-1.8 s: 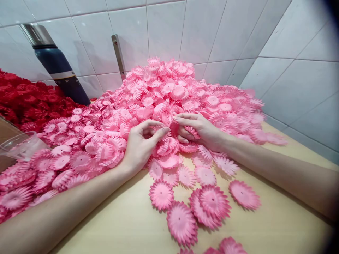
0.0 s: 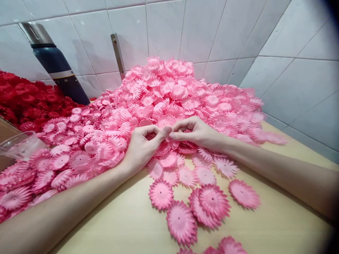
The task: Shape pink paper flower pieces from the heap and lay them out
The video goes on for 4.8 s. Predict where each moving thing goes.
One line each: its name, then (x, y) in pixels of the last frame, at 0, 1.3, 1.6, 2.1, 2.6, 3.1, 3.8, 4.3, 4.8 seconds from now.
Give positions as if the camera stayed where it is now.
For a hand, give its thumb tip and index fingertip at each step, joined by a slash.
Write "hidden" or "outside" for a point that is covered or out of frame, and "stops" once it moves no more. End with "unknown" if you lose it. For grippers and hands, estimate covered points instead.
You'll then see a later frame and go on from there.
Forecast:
pale pink paper flower piece: (170, 133) (170, 121) (171, 122) (163, 127) (169, 123) (175, 119) (166, 124) (166, 124) (171, 124)
left hand: (176, 129)/(165, 143) (170, 128)/(164, 125) (178, 138)/(170, 127) (153, 127)/(155, 123) (176, 135)/(167, 122) (158, 127)/(158, 122) (164, 127)/(155, 119) (160, 121)/(152, 121) (171, 128)/(170, 128)
right hand: (169, 139)/(166, 138) (168, 124)/(173, 131) (170, 120)/(175, 128) (170, 131)/(168, 122) (168, 123)/(169, 128) (174, 113)/(175, 119) (169, 132)/(170, 122) (168, 131)/(171, 125) (168, 125)/(173, 133)

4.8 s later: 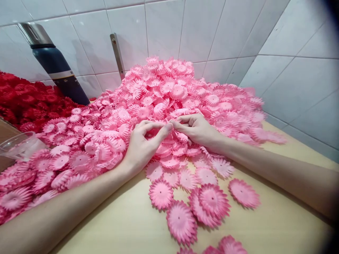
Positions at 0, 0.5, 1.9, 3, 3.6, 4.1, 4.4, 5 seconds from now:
small pink paper flower piece: (160, 194) (160, 194) (160, 194) (160, 194) (160, 194) (160, 194) (160, 194) (166, 144)
large pink paper flower piece: hidden hidden hidden hidden (196, 179) (197, 200) (200, 217) (200, 217)
left hand: (171, 128)/(169, 128) (151, 120)/(150, 123) (172, 127)/(166, 135) (157, 122)/(154, 111) (161, 122)/(166, 121) (161, 123)/(165, 126) (161, 123)/(166, 127) (155, 119)/(164, 125)
right hand: (168, 125)/(173, 133) (168, 125)/(172, 132) (170, 132)/(169, 126) (166, 192)/(156, 187) (186, 172)/(175, 169) (189, 192)/(176, 195) (174, 199)/(163, 195) (165, 148)/(163, 142)

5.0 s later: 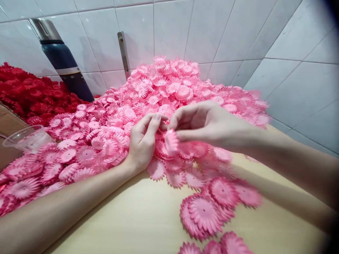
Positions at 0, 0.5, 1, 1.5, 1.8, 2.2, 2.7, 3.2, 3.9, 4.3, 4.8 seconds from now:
small pink paper flower piece: (171, 142) (174, 125) (173, 128) (149, 111) (149, 111) (149, 110) (152, 115) (153, 116) (157, 116) (162, 117) (171, 127)
handful of pink paper flower pieces: hidden hidden hidden (177, 162) (179, 145) (174, 137) (172, 113) (144, 28) hidden hidden hidden
left hand: (162, 116)/(170, 123) (182, 139)/(175, 121) (179, 138)/(177, 119) (163, 115)/(154, 108) (163, 114)/(153, 107) (162, 114)/(152, 106) (167, 121)/(154, 104) (167, 122)/(155, 105) (172, 125)/(160, 105) (174, 130)/(166, 103) (180, 134)/(179, 128)
right hand: (172, 145)/(170, 139) (174, 127)/(174, 124) (179, 112)/(178, 116) (182, 180)/(169, 166) (176, 160)/(167, 139) (171, 151)/(161, 133) (186, 118)/(170, 118) (137, 32)/outside (213, 171)/(218, 177) (176, 132)/(183, 141) (189, 112)/(188, 130)

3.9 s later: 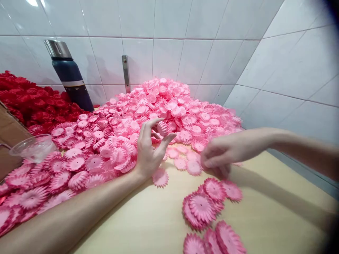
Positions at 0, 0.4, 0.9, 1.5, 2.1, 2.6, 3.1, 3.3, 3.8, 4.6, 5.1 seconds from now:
small pink paper flower piece: (162, 128) (166, 129) (172, 137) (173, 140) (177, 139) (179, 142) (180, 137) (180, 137) (182, 141) (180, 138) (180, 143)
left hand: (175, 136)/(165, 120) (176, 140)/(170, 119) (181, 143)/(179, 138) (178, 142)/(179, 144) (181, 145)/(181, 145) (186, 141)/(183, 149) (181, 139)/(179, 133) (181, 143)/(181, 131) (185, 149)/(185, 132) (181, 141)/(181, 133) (182, 140)/(176, 140)
right hand: (208, 172)/(212, 178) (178, 142)/(183, 149) (187, 126)/(186, 140) (192, 131)/(193, 148) (185, 143)/(182, 134) (179, 151)/(176, 135) (182, 143)/(178, 138) (181, 144)/(177, 141) (187, 140)/(181, 150) (183, 141)/(182, 142) (183, 145)/(180, 144)

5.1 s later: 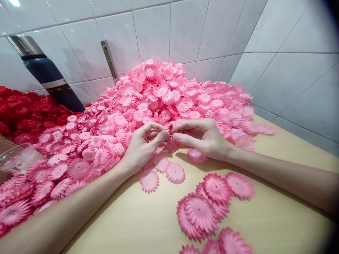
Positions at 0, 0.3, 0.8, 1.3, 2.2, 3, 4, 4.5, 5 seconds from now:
small pink paper flower piece: (169, 135) (169, 139) (170, 133) (170, 137) (172, 139) (170, 141) (170, 130) (176, 131) (172, 135)
left hand: (171, 132)/(166, 132) (172, 132)/(168, 136) (170, 131)/(170, 135) (173, 134)/(169, 138) (176, 139)/(173, 139) (172, 139)/(174, 140) (158, 130)/(162, 135) (171, 141)/(178, 137) (175, 141)/(168, 133)
right hand: (173, 137)/(170, 138) (170, 145)/(172, 143) (170, 141)/(171, 142) (171, 141)/(171, 143) (177, 138)/(176, 141) (170, 142)/(173, 141) (174, 131)/(180, 135) (176, 135)/(181, 128) (175, 140)/(173, 138)

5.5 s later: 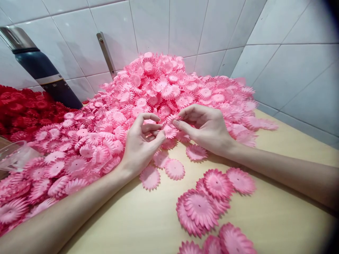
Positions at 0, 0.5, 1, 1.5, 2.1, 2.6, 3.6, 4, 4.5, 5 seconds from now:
small pink paper flower piece: (171, 126) (180, 115) (172, 125) (168, 131) (168, 128) (170, 127) (172, 136) (171, 136) (169, 126) (170, 128)
left hand: (167, 133)/(160, 123) (183, 148)/(181, 137) (174, 139)/(171, 121) (175, 139)/(173, 127) (169, 127)/(166, 124) (173, 132)/(168, 128) (177, 135)/(172, 135) (171, 133)/(171, 138) (155, 124)/(155, 130) (168, 127)/(168, 132)
right hand: (173, 124)/(178, 121) (177, 119)/(182, 116) (173, 133)/(174, 120) (173, 136)/(170, 128) (175, 132)/(173, 122) (175, 135)/(173, 125) (176, 138)/(177, 125) (176, 140)/(178, 128) (177, 133)/(180, 126) (176, 131)/(175, 128)

